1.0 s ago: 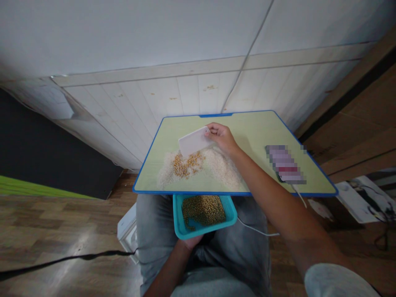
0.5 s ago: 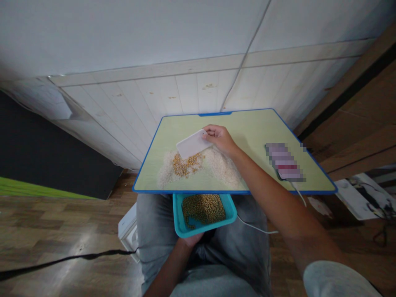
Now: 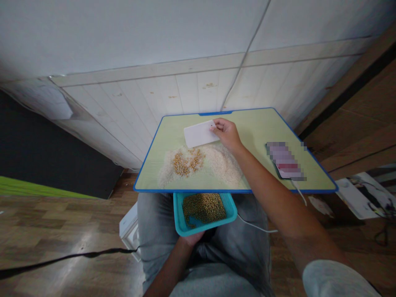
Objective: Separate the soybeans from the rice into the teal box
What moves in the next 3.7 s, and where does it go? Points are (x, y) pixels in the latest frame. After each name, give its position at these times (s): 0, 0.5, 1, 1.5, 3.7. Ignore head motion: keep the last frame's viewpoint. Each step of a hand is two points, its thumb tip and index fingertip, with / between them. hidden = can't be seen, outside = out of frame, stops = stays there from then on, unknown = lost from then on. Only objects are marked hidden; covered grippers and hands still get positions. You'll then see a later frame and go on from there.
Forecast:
white plastic card: (201, 134) (202, 138) (202, 140) (202, 139) (196, 149)
right hand: (206, 128)/(209, 127) (209, 133)/(209, 132) (208, 134)/(209, 132) (208, 134)/(209, 132) (201, 141)/(204, 138)

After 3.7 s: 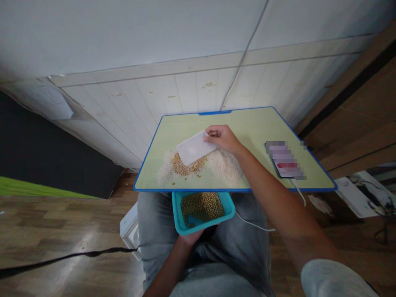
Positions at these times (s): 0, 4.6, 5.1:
white plastic card: (196, 148) (189, 170) (189, 170)
yellow soybeans: (187, 168) (178, 158) (178, 158)
right hand: (201, 141)/(203, 138) (196, 167)/(203, 158) (196, 168)/(203, 157)

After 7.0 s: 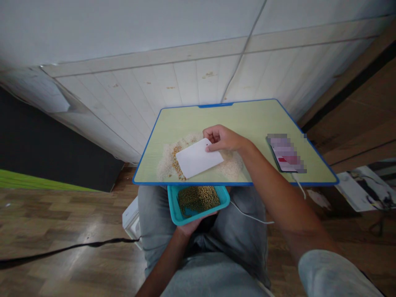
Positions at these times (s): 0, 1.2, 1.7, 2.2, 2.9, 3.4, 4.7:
white plastic card: (199, 158) (195, 157) (195, 159) (194, 160) (201, 158) (196, 157) (184, 158)
yellow soybeans: (176, 163) (176, 167) (175, 165) (176, 151) (178, 162) (176, 167) (184, 173)
right hand: (203, 155)/(212, 143) (200, 153)/(209, 143) (200, 154)/(208, 145) (200, 155)/(208, 146) (206, 151)/(213, 141) (201, 152)/(210, 143) (191, 156)/(199, 148)

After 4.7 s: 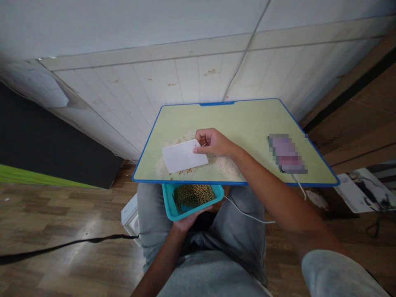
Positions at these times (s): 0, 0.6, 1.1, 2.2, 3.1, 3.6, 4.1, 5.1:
white plastic card: (184, 156) (182, 156) (181, 162) (175, 159) (187, 177) (207, 176) (224, 166) (201, 179)
yellow soybeans: (184, 171) (184, 170) (179, 147) (182, 171) (186, 153) stops
right hand: (191, 154)/(200, 146) (188, 154)/(198, 147) (187, 160)/(196, 151) (183, 157)/(193, 150) (195, 174)/(204, 175) (217, 180)/(226, 187) (231, 171)/(241, 177) (212, 182)/(218, 188)

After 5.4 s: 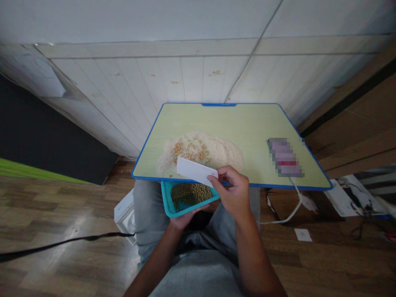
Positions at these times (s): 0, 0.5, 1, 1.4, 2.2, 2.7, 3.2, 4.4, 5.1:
white plastic card: (197, 172) (193, 173) (185, 174) (181, 168) (174, 172) (174, 174) (179, 171) (213, 178) (198, 178)
left hand: (177, 187)/(188, 183) (176, 187)/(187, 182) (175, 188)/(186, 182) (174, 189)/(184, 181) (177, 189)/(182, 181) (175, 191)/(181, 181) (172, 188)/(183, 182) stops
right hand: (209, 176)/(213, 181) (205, 175)/(207, 181) (199, 173)/(199, 179) (194, 169)/(194, 176) (188, 172)/(188, 178) (188, 172)/(189, 178) (192, 172)/(192, 178) (224, 184)/(229, 192) (210, 183)/(213, 192)

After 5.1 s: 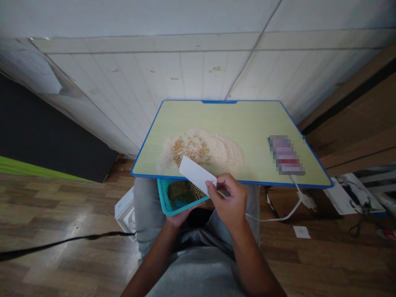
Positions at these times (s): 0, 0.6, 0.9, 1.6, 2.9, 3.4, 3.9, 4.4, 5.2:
white plastic card: (198, 176) (225, 162) (225, 163) (225, 168) (224, 173) (222, 173) (217, 172) stops
teal plastic box: (186, 193) (190, 194) (191, 194) (192, 194) (196, 194) stops
left hand: (171, 187)/(185, 178) (173, 188)/(187, 180) (174, 188)/(189, 181) (176, 185)/(190, 180) (178, 185)/(195, 179) stops
right hand: (210, 181)/(213, 189) (234, 170)/(237, 175) (234, 171)/(237, 175) (236, 172)/(239, 177) (237, 175)/(242, 181) (236, 176)/(240, 181) (230, 174)/(234, 180) stops

